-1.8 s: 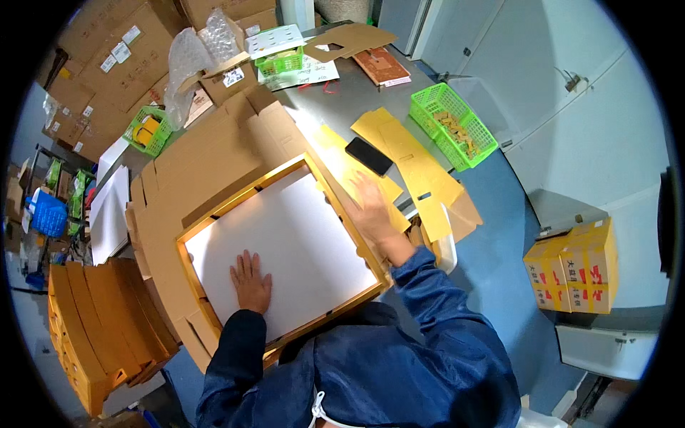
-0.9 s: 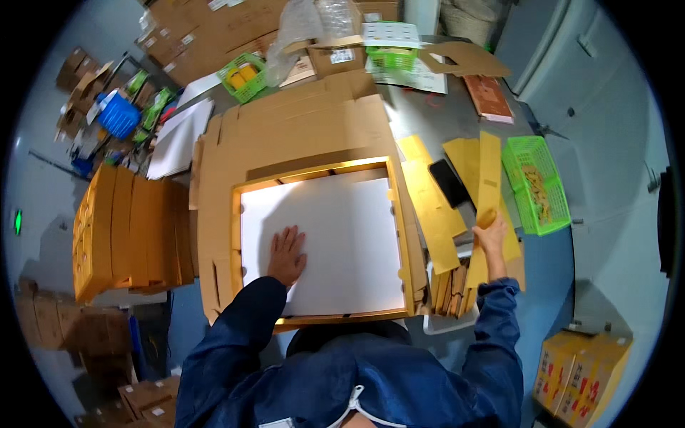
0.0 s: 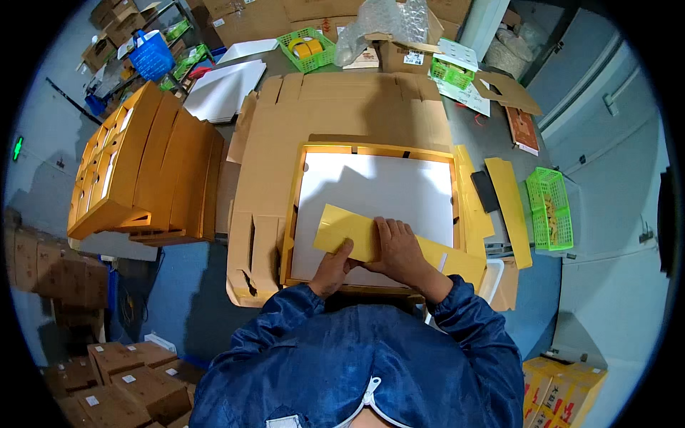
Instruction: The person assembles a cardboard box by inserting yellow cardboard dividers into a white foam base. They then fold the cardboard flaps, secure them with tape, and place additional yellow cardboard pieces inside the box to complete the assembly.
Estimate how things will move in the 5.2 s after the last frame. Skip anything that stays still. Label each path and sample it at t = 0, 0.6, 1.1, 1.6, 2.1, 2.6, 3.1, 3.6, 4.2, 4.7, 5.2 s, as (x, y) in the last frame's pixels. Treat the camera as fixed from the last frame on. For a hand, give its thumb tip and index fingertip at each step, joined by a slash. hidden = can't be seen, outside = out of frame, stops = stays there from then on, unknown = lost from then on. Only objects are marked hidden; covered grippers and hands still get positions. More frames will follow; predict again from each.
long yellow cardboard divider: (402, 248) (403, 265) (390, 270) (363, 263) (352, 246) (310, 224) (368, 225) (425, 252) (382, 213) (375, 208) (383, 211)
left hand: (348, 240)/(358, 234) (366, 259)/(371, 248) (360, 264)/(361, 238) (316, 219)/(330, 215) (284, 199)/(295, 187) (310, 217)/(320, 206) (283, 232)/(267, 188) (351, 266)/(345, 258) (302, 227)/(294, 221) (300, 228)/(291, 217) (441, 230)/(441, 212)
right hand: (366, 261)/(379, 220) (382, 265)/(387, 251) (375, 282)/(375, 254) (364, 289)/(374, 251) (374, 274)/(381, 259) (383, 279)/(391, 253) (447, 240)/(448, 233) (371, 273)/(360, 247) (322, 216)/(325, 211) (313, 219)/(314, 204) (453, 247)/(472, 234)

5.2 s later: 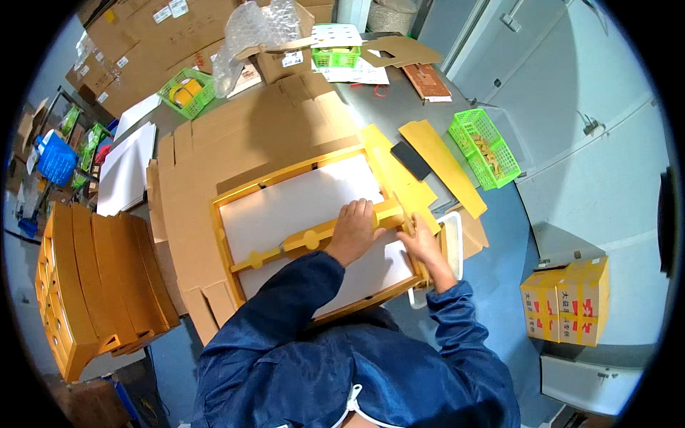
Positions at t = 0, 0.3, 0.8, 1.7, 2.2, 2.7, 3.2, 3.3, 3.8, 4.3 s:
yellow cardboard tray with white foam base: (316, 238) (314, 233) (316, 233) (315, 232) (308, 213) (302, 222) (286, 215) (286, 215) (282, 223) (292, 228)
long yellow cardboard divider: (312, 239) (306, 240) (307, 241) (305, 240) (302, 214) (298, 218) (275, 207) (276, 206) (274, 221) (286, 228)
left hand: (380, 226)/(373, 209) (374, 217)/(369, 216) (370, 222)/(368, 221) (374, 220)/(369, 220) (370, 178)/(362, 166) (213, 252)/(195, 246) (243, 281)/(229, 263) (264, 295)/(246, 278) (301, 318)/(277, 291) (316, 314)/(298, 297)
right hand: (400, 234)/(414, 212) (395, 233)/(398, 227) (395, 234)/(398, 230) (396, 233)/(398, 229) (377, 184)/(379, 182) (423, 231)/(423, 232) (410, 179)/(407, 174) (426, 193)/(427, 186) (411, 234)/(424, 209) (412, 232)/(419, 210)

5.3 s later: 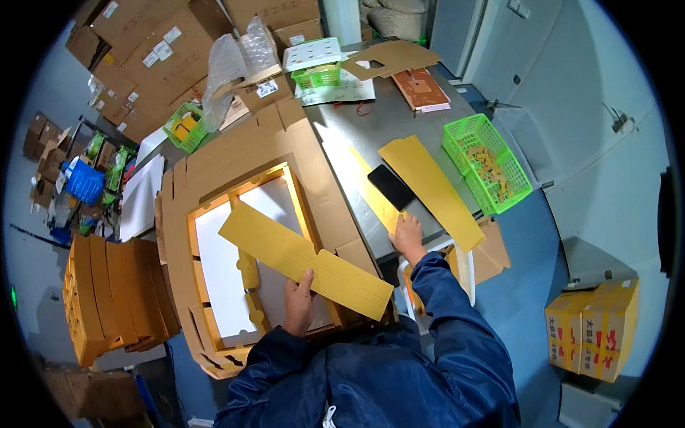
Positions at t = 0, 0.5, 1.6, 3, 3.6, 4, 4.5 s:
short yellow cardboard divider: (310, 262) (307, 250) (330, 269) (285, 288) (303, 286) (292, 283) (306, 282)
short yellow cardboard divider: (376, 195) (342, 193) (341, 257) (289, 285) (306, 282) (301, 276) (316, 276)
left hand: (308, 269)/(313, 262) (308, 262)/(315, 255) (336, 273)/(348, 270) (288, 316)/(276, 290) (288, 297)/(281, 280) (294, 278)/(302, 272) (302, 271)/(323, 264)
right hand: (390, 235)/(401, 216) (385, 255)/(383, 231) (371, 274)/(367, 266) (300, 314)/(299, 303) (486, 186)/(494, 173) (307, 302)/(309, 265) (330, 292)/(329, 268)

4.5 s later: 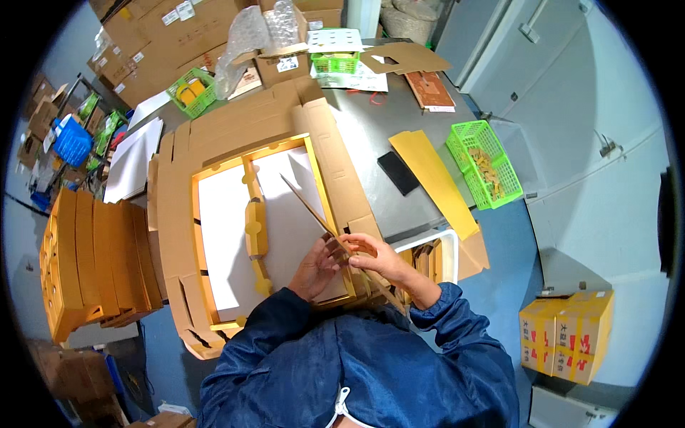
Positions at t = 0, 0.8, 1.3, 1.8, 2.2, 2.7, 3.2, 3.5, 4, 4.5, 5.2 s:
long yellow cardboard divider: (256, 229) (256, 229) (256, 229) (256, 229) (256, 229) (256, 229) (256, 229) (256, 229) (245, 226) (261, 216) (247, 237)
short yellow cardboard divider: (338, 244) (327, 244) (317, 231) (334, 231) (315, 246) (309, 251) (298, 234) (319, 261) (342, 219) (289, 189) (261, 197)
short yellow cardboard divider: (340, 242) (392, 184) stops
left hand: (320, 239)/(340, 235) (321, 233)/(336, 226) (341, 246)/(337, 236) (306, 245)/(312, 234) (280, 238)/(286, 224) (258, 236)/(268, 225) (227, 246)/(210, 233) (259, 293)/(250, 280) (282, 242)/(263, 227) (271, 219)/(264, 221) (213, 231)/(206, 235)
right hand: (351, 260)/(345, 239) (393, 215)/(398, 187) (332, 243)/(331, 190) (327, 249)/(323, 216) (332, 269)/(325, 214) (337, 279)/(333, 245) (371, 246)/(374, 238) (394, 249)/(386, 233) (306, 230)/(310, 221) (263, 197)/(265, 189) (229, 212)/(231, 211)

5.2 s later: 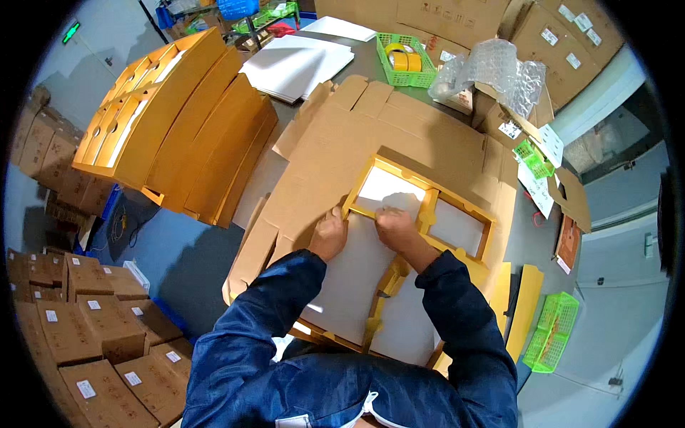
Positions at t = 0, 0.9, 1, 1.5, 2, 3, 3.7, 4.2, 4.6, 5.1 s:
yellow cardboard tray with white foam base: (396, 262) (396, 266) (396, 264) (400, 264) (397, 266) (403, 267) (398, 262) (401, 261) (435, 254) (443, 281)
long yellow cardboard divider: (396, 273) (396, 273) (396, 273) (396, 273) (404, 248) (425, 222) (386, 249) (386, 250) (433, 255) (427, 273)
short yellow cardboard divider: (421, 236) (419, 239) (419, 237) (418, 240) (416, 239) (421, 245) (413, 239) (411, 237) (442, 227) (445, 267)
left hand: (347, 220)/(337, 216) (348, 223)/(338, 220) (348, 221)/(338, 209) (408, 242)/(408, 233) (406, 249)/(402, 244) (430, 255)/(429, 243) (445, 263)/(446, 255) (449, 258)/(446, 251) (445, 223)/(448, 203) (370, 242)/(371, 232)
right hand: (380, 220)/(382, 220) (362, 221)/(369, 217) (363, 221)/(371, 205) (418, 250)/(430, 247) (418, 247)/(428, 246) (438, 242)/(448, 224) (450, 290)/(455, 287) (447, 291)/(453, 287) (493, 250)/(495, 246) (418, 234)/(424, 227)

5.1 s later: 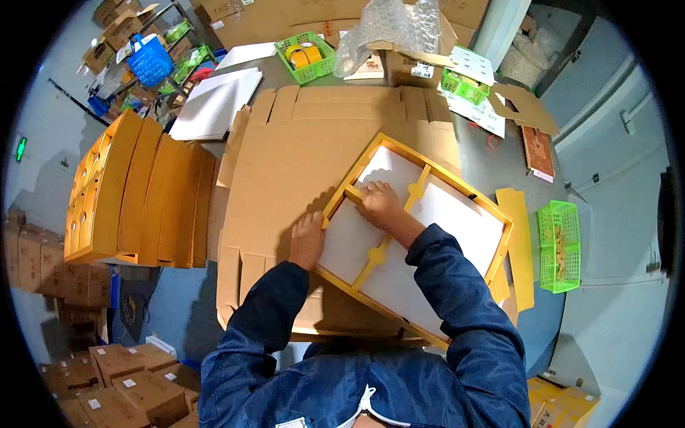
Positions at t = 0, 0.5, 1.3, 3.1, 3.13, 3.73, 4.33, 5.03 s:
yellow cardboard tray with white foam base: (407, 238) (405, 245) (361, 236) (337, 244) stops
long yellow cardboard divider: (390, 236) (393, 248) (368, 233) (331, 246) stops
short yellow cardboard divider: (398, 223) (396, 238) (346, 208) (339, 211) stops
short yellow cardboard divider: (500, 285) (500, 285) (500, 285) (415, 280) (416, 284) (384, 319) (376, 321) (356, 293)
left hand: (322, 228)/(318, 219) (325, 245)/(320, 242) (302, 206)/(294, 179) (382, 274)/(390, 266) (385, 280)/(392, 272) (366, 320)/(372, 312) (350, 309)/(357, 301) (292, 268)/(306, 258)
right hand: (362, 203)/(365, 194) (355, 221)/(356, 222) (445, 206)/(453, 203) (433, 321)/(450, 279) (425, 321)/(444, 277) (376, 328)/(382, 313) (370, 332)/(373, 323) (380, 338)/(385, 294)

